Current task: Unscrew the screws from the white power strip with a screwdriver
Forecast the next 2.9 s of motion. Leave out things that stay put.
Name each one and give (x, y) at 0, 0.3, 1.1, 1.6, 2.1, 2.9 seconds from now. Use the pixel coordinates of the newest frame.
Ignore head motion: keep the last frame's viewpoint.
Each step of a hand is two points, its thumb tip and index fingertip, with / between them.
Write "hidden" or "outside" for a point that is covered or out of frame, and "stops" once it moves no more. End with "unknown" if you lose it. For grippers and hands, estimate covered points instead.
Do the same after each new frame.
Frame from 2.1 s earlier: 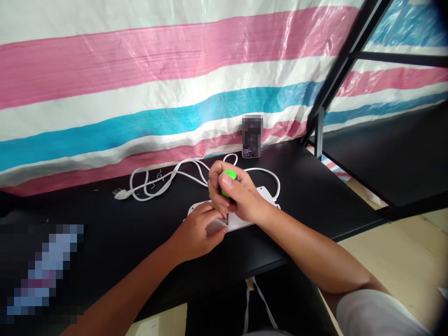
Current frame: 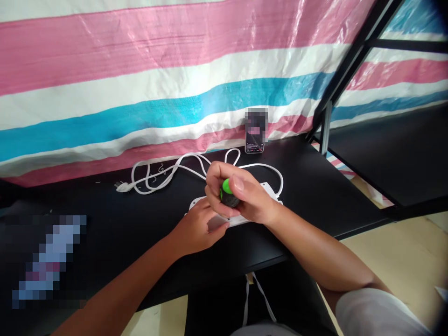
green and black screwdriver: (229, 195) (221, 199) (229, 186) (233, 186) (237, 183) (245, 180)
right hand: (227, 178)/(220, 196) (215, 183)/(211, 202) (232, 162)/(217, 187) (235, 160)/(220, 187) (240, 153)/(226, 180) (249, 148)/(232, 179)

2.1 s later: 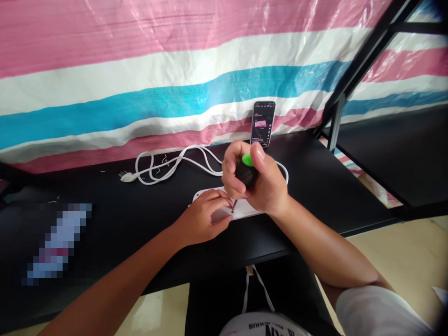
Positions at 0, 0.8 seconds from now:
green and black screwdriver: (245, 174) (254, 171)
right hand: (250, 142)/(232, 170) (260, 136)/(239, 169)

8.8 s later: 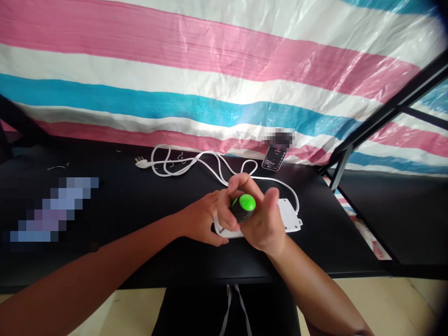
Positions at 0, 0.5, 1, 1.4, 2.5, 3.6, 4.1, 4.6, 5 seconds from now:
green and black screwdriver: (242, 209) (240, 208) (242, 210) (249, 209) (229, 204) (239, 203) (240, 203) (252, 205) (267, 198)
left hand: (226, 239)/(236, 208) (226, 237)/(227, 222) (228, 237)/(237, 206) (228, 241)/(236, 211) (228, 238)/(225, 219) unknown
right hand: (264, 190)/(232, 200) (255, 194)/(226, 205) (265, 203)/(233, 202) (272, 192)/(242, 205) (237, 197)/(219, 193) (247, 203)/(234, 193) (250, 198)/(231, 192) (277, 182)/(244, 198) (302, 172)/(268, 193)

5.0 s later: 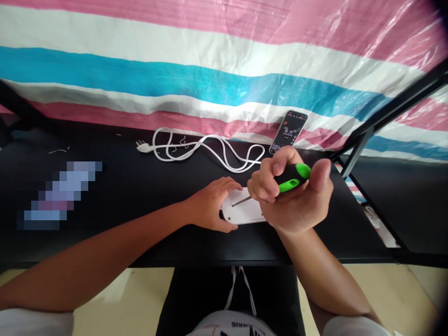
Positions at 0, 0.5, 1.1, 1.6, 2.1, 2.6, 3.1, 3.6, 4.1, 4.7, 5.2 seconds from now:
green and black screwdriver: (283, 182) (278, 182) (277, 177) (252, 165) (233, 150) (239, 146) stops
left hand: (236, 227)/(243, 197) (238, 231)/(246, 193) (237, 235)/(247, 191) (236, 234)/(243, 193) (230, 223)/(235, 183) (231, 217)/(232, 183) stops
right hand: (332, 150)/(284, 177) (312, 163)/(275, 181) (305, 154)/(273, 173) (271, 139)/(245, 157) (236, 120)/(222, 146) (240, 123)/(233, 136) (237, 122)/(236, 132) (240, 118)/(233, 135) (245, 110)/(234, 137) (247, 108)/(230, 132) (243, 113)/(231, 136)

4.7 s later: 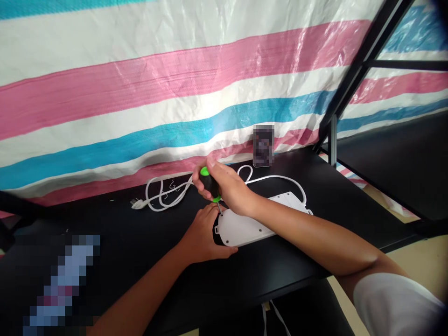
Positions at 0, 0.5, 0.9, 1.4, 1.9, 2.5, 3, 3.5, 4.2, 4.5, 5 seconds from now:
right hand: (201, 159)/(198, 179) (199, 165)/(199, 182) (198, 164)/(199, 182) (203, 157)/(199, 179) (196, 165)/(201, 176) (193, 172)/(200, 182) (198, 164)/(195, 184) (196, 165)/(199, 176) (202, 160)/(196, 182) (195, 169)/(197, 184) (201, 161)/(195, 182)

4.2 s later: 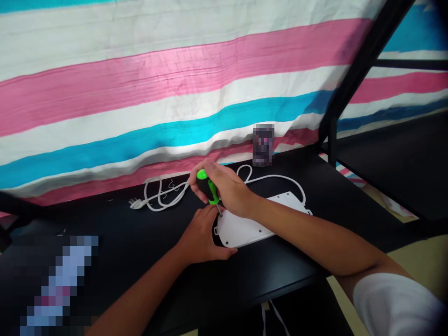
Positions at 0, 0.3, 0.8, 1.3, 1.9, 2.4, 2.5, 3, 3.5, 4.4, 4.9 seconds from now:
green and black screwdriver: (209, 189) (207, 194) (209, 189) (211, 189) (218, 186) (218, 189) (217, 189) (219, 188) (212, 189) stops
right hand: (201, 159)/(195, 182) (194, 169)/(196, 184) (200, 161)/(194, 182) (199, 162)/(197, 177) (205, 155)/(210, 175) (199, 161)/(207, 178) (199, 160)/(208, 176) (198, 160)/(208, 175) (201, 155)/(193, 190) (197, 160)/(195, 179) (196, 161)/(191, 179)

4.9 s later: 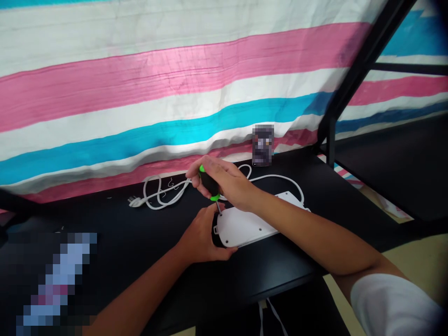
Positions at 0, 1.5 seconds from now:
right hand: (197, 159)/(192, 177) (191, 174)/(201, 170)

